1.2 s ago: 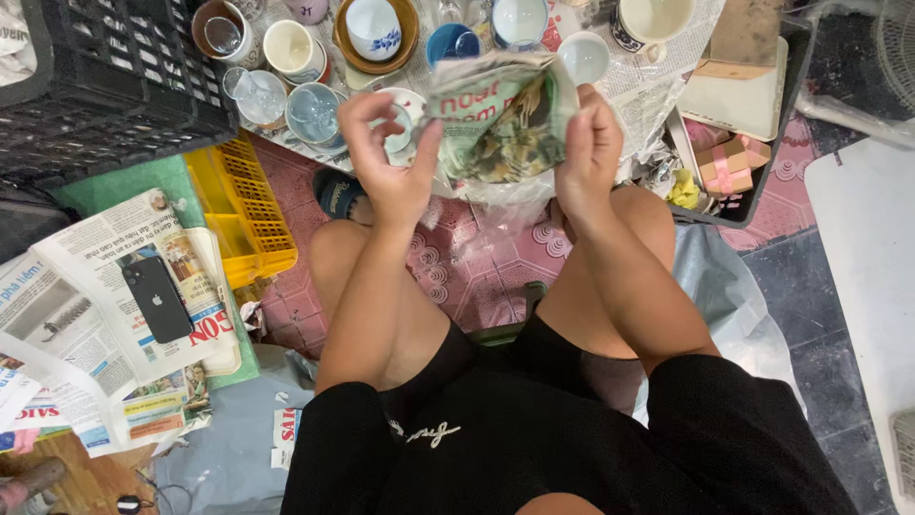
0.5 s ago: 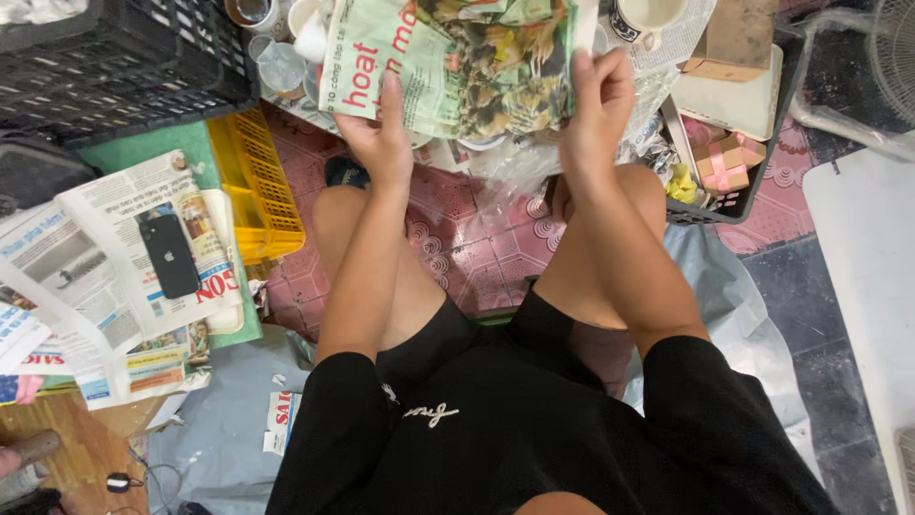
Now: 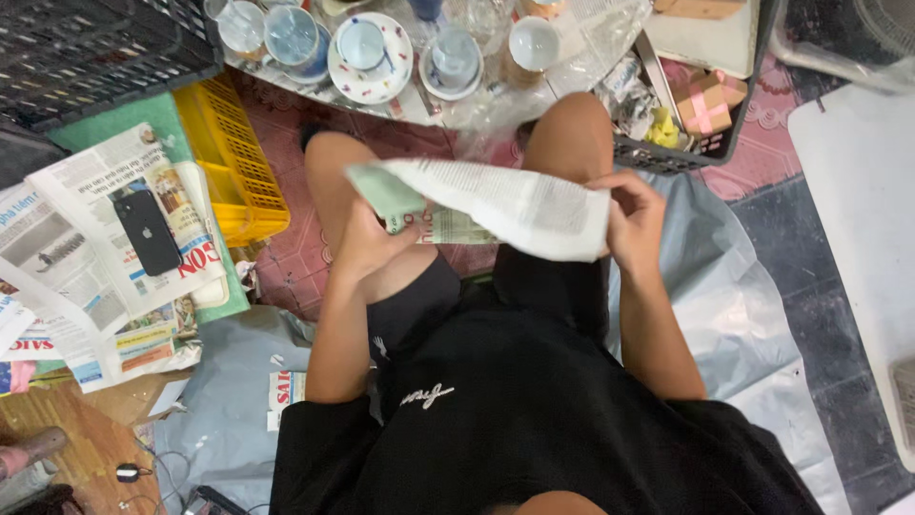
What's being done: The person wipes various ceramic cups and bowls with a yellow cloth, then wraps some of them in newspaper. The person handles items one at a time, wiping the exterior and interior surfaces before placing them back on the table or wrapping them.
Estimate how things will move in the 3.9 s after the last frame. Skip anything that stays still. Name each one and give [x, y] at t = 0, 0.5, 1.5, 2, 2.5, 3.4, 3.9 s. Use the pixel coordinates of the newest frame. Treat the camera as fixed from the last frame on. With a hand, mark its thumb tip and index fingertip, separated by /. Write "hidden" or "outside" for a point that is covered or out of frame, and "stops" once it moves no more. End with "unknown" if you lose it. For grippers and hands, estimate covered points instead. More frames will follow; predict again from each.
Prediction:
green-printed newspaper sheet: [486, 207] [505, 245] [530, 196] [536, 201] [538, 224] [541, 210] [558, 225]
brown ceramic cup with white interior: [532, 46] [532, 46] [532, 46] [557, 65] [584, 85] [563, 208] [575, 215]
left hand: [424, 225]/[412, 184] [430, 208]/[428, 213] [581, 267]/[603, 218] [586, 260]/[599, 208] [590, 273]/[603, 214] [503, 189]/[475, 143] [526, 248]/[554, 222]
right hand: [597, 191]/[593, 186] [605, 218]/[600, 211] [565, 74]/[577, 62] unknown

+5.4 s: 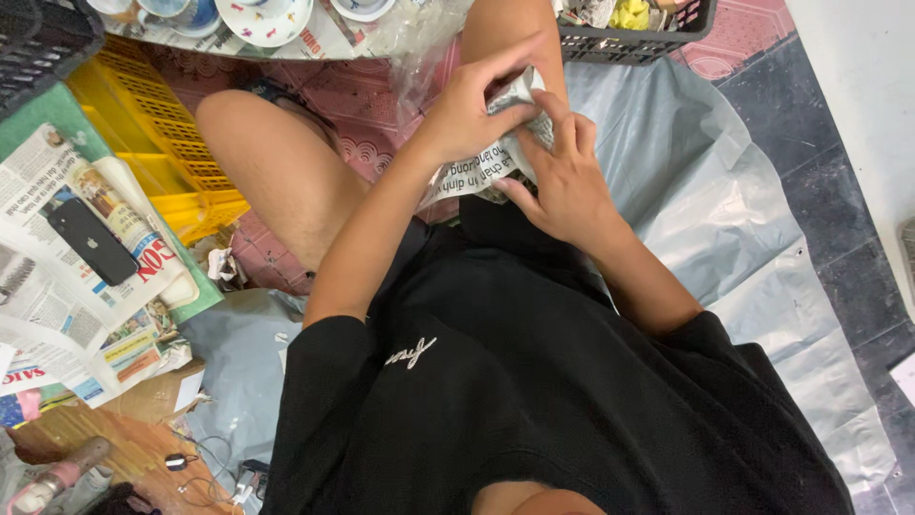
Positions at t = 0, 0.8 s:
left hand: [533, 114]/[545, 46] [526, 120]/[533, 85]
right hand: [499, 185]/[515, 131] [563, 187]/[561, 177]

